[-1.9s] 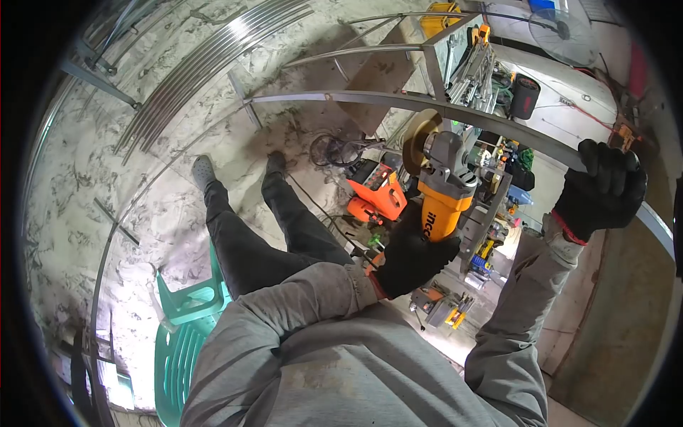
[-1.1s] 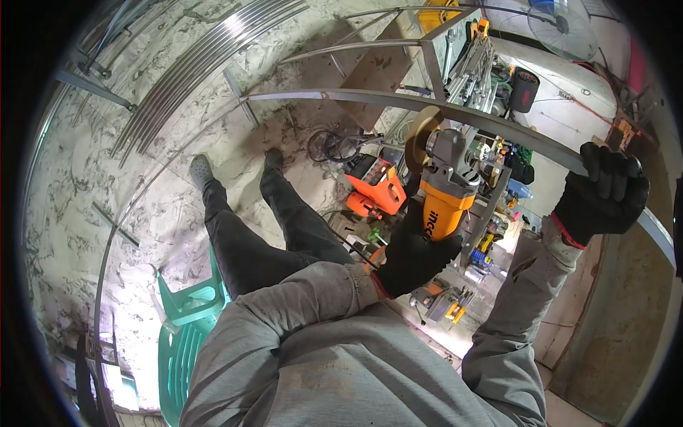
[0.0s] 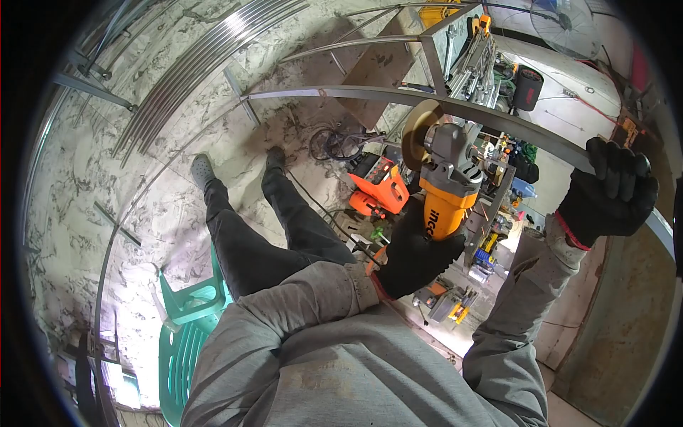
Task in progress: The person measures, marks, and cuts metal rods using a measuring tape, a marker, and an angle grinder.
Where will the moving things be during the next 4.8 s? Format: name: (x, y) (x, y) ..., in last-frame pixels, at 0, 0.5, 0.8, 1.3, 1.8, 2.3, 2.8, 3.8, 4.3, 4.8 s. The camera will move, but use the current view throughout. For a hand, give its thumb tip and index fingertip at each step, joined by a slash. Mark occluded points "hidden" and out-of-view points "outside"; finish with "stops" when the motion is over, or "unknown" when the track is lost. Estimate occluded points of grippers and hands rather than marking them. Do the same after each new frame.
orange angle grinder: (446, 190) (448, 191) (450, 187) (453, 189) (450, 180) (453, 182) (454, 184) (454, 179) stops
left hand: (460, 239)/(447, 209) (462, 235)/(447, 211) (465, 231)/(448, 211) (466, 233)/(450, 208) (465, 223)/(450, 204) (464, 227)/(450, 205) (466, 228)/(454, 209) (469, 222)/(454, 200) stops

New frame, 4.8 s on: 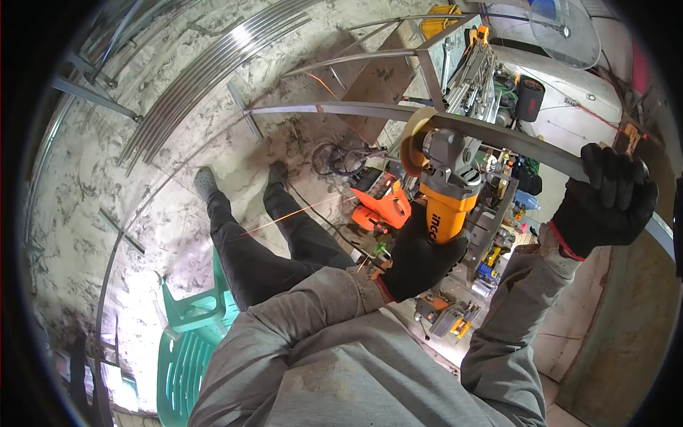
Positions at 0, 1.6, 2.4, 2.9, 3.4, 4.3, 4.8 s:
orange angle grinder: (446, 195) (344, 228) (334, 236) (358, 238) (383, 234) (402, 148) (396, 153)
gray square metal tube piece: (552, 156) (594, 225) (606, 243) (585, 258) (603, 196) stops
left hand: (463, 239)/(449, 213) (359, 216)/(344, 211) (348, 224)/(341, 217) (378, 233)/(367, 219) (397, 223)/(383, 224) (436, 174)/(425, 188) (433, 175)/(419, 186)
right hand: (648, 181)/(634, 205) (633, 221)/(629, 218) (655, 254)/(639, 259) (656, 257)/(642, 244) (479, 99)/(452, 91) (376, 115)/(359, 115) (366, 114)/(355, 109)

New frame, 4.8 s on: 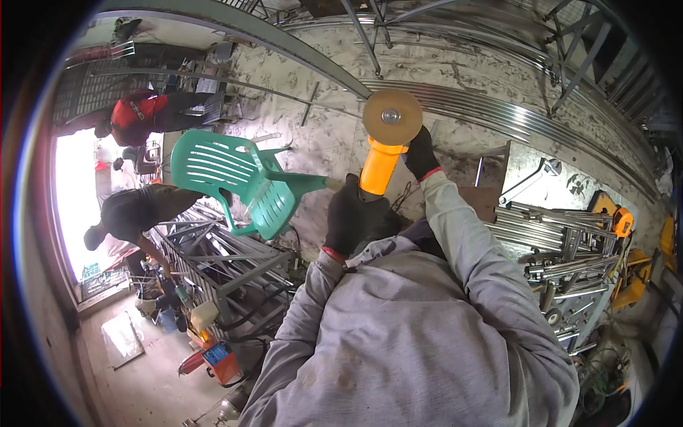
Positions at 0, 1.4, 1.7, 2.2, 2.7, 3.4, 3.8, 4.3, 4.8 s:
orange angle grinder: (382, 158) (383, 154) (384, 155) (385, 153) (387, 153) (389, 151) (389, 151) (340, 189) (282, 190)
gray square metal tube piece: (261, 32) (261, 32) (261, 32) (261, 32) (261, 32) (261, 32) (261, 32) (261, 32) (355, 41)
left hand: (383, 200)/(365, 193) (386, 200)/(368, 191) (388, 200)/(369, 193) (388, 210)/(375, 193) (392, 203)/(372, 191) (393, 200)/(375, 195) (393, 197)/(373, 189) (346, 229)/(334, 221) (295, 222)/(292, 219)
right hand: (399, 126)/(395, 116) (408, 114)/(400, 103) (404, 117)/(404, 97) (409, 111)/(399, 97) (409, 109)/(398, 96) (410, 109)/(403, 99) (411, 110)/(402, 96) (420, 49)/(406, 26) outside/(366, 1)

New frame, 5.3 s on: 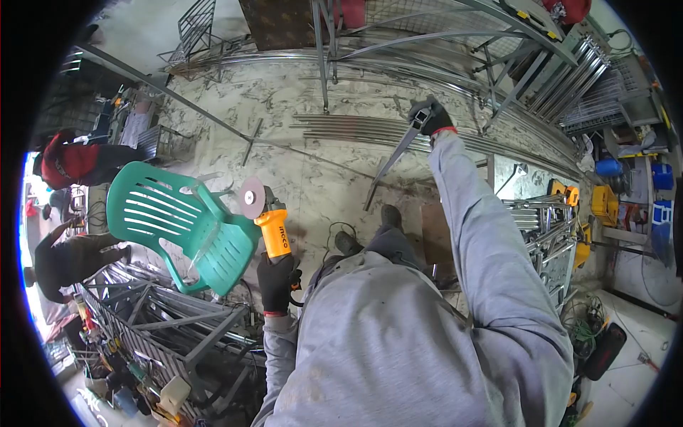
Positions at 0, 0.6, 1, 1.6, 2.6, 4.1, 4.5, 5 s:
orange angle grinder: (272, 226) (281, 222) (294, 210) (296, 198) (294, 200) (479, 205) (473, 188) (451, 192)
gray square metal tube piece: (422, 117) (549, 93) (546, 92) (506, 45) outside hidden hidden hidden
left hand: (291, 257)/(286, 253) (302, 247)/(297, 246) (314, 239)/(311, 242) (312, 224)/(308, 223) (319, 221)/(315, 219) (390, 173)/(386, 167) (425, 249)/(434, 249) (400, 153)/(399, 128)
right hand: (422, 96)/(412, 98) (541, 82)/(530, 75) (541, 110)/(538, 113) (499, 85)/(498, 85) (493, 21)/(495, 22) (461, 217)/(467, 208) (452, 197)/(458, 194) (422, 213)/(437, 201)

